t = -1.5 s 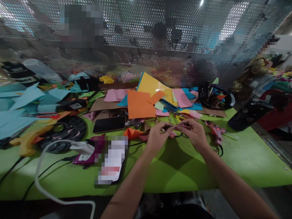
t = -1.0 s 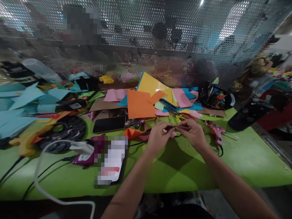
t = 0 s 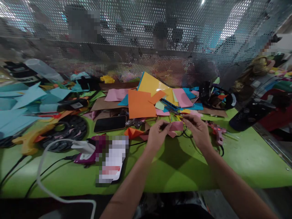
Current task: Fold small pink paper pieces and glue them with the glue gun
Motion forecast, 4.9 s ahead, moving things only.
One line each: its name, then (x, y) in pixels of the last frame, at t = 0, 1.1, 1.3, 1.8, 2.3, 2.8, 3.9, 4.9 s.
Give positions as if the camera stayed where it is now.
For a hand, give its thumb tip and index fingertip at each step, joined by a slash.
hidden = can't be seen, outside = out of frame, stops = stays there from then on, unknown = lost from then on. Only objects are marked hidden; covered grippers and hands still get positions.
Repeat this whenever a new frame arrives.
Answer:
left hand: (170, 125)/(171, 127) (171, 128)/(175, 126) (173, 128)/(175, 127) (173, 128)/(176, 127) (174, 126)/(172, 120) (176, 128)/(176, 125) (176, 127)/(175, 123) (175, 127)/(173, 124)
right hand: (184, 121)/(182, 118) (180, 125)/(180, 126) (179, 126)/(181, 129) (177, 126)/(178, 126) (182, 124)/(183, 115) (178, 129)/(180, 126) (178, 128)/(173, 127) (183, 125)/(182, 122)

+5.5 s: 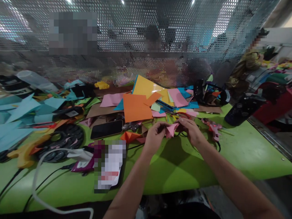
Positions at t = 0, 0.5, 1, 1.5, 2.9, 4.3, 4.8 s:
small pink origami paper: (172, 129) (172, 131) (170, 128) (171, 131) (169, 128) (195, 210) (192, 207)
left hand: (167, 129)/(169, 126) (168, 130)/(170, 128) (169, 128)/(169, 124) (171, 129)/(170, 126) (168, 127)/(170, 126) (190, 212)/(187, 204) (188, 209)/(187, 206)
right hand: (179, 119)/(175, 123) (175, 125)/(177, 127) (178, 120)/(177, 122) (178, 125)/(178, 122) (172, 128)/(172, 124) (194, 210)/(193, 204) (194, 207)/(192, 201)

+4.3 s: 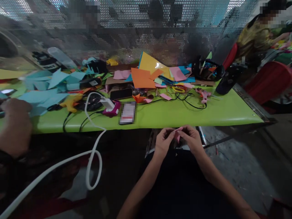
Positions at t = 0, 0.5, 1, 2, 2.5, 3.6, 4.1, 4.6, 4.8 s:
small pink origami paper: (178, 132) (177, 131) (176, 132) (175, 132) (176, 132) (169, 90) (170, 94) stops
left hand: (175, 131)/(174, 131) (174, 131)/(174, 132) (171, 131)/(172, 133) (172, 130)/(170, 131) (173, 129)/(171, 131) (168, 87)/(167, 90) (169, 94)/(169, 96) (169, 95)/(171, 98) (169, 97)/(169, 101)
right hand: (178, 131)/(178, 131) (178, 129)/(177, 129) (178, 129)/(178, 130) (181, 128)/(179, 127) (181, 127)/(180, 126) (180, 82)/(179, 85) (173, 92)/(174, 95) (171, 92)/(173, 95) (170, 93)/(171, 95)

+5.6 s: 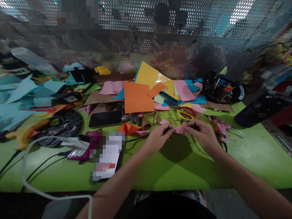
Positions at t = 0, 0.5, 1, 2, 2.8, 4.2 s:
small pink origami paper: (181, 129) (181, 133) (177, 129) (177, 132) stops
right hand: (184, 128)/(185, 129) (180, 131)/(180, 132) (180, 132)/(182, 134) (180, 132)/(182, 134) (181, 132)/(181, 129) (183, 133)/(178, 134)

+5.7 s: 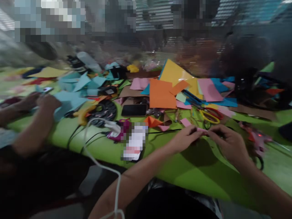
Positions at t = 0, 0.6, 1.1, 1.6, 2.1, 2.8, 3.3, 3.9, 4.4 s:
left hand: (204, 132)/(201, 137) (201, 131)/(197, 138) (201, 133)/(197, 138) (199, 131)/(197, 137) (198, 128)/(194, 136) (195, 125)/(193, 132) (197, 129)/(198, 131) (198, 131)/(198, 132) (199, 133)/(200, 132)

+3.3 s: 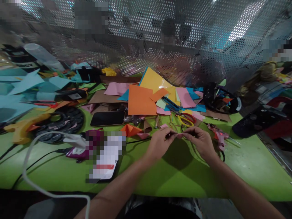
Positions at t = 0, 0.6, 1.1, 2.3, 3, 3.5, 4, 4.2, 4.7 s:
small pink origami paper: (179, 136) (180, 136) (182, 137) (181, 139) (180, 139) (180, 140) (184, 138) (182, 134) (186, 139)
small folded pink paper piece: (143, 136) (143, 136) (143, 136) (143, 136) hidden hidden (175, 136) stops
left hand: (177, 134)/(177, 136) (178, 137)/(178, 137) (179, 138)/(180, 137) (178, 140)/(177, 141) (145, 133)/(145, 132) (147, 130)/(152, 123) (173, 130)/(175, 129) (174, 132)/(173, 131) (176, 134)/(174, 132)
right hand: (183, 134)/(184, 134) (183, 133)/(184, 134) (183, 135)/(184, 138) (183, 137)/(182, 141) (185, 137)/(183, 138) (185, 138)/(183, 139) (187, 135)/(186, 135) (187, 135)/(187, 134) (186, 139)/(182, 131)

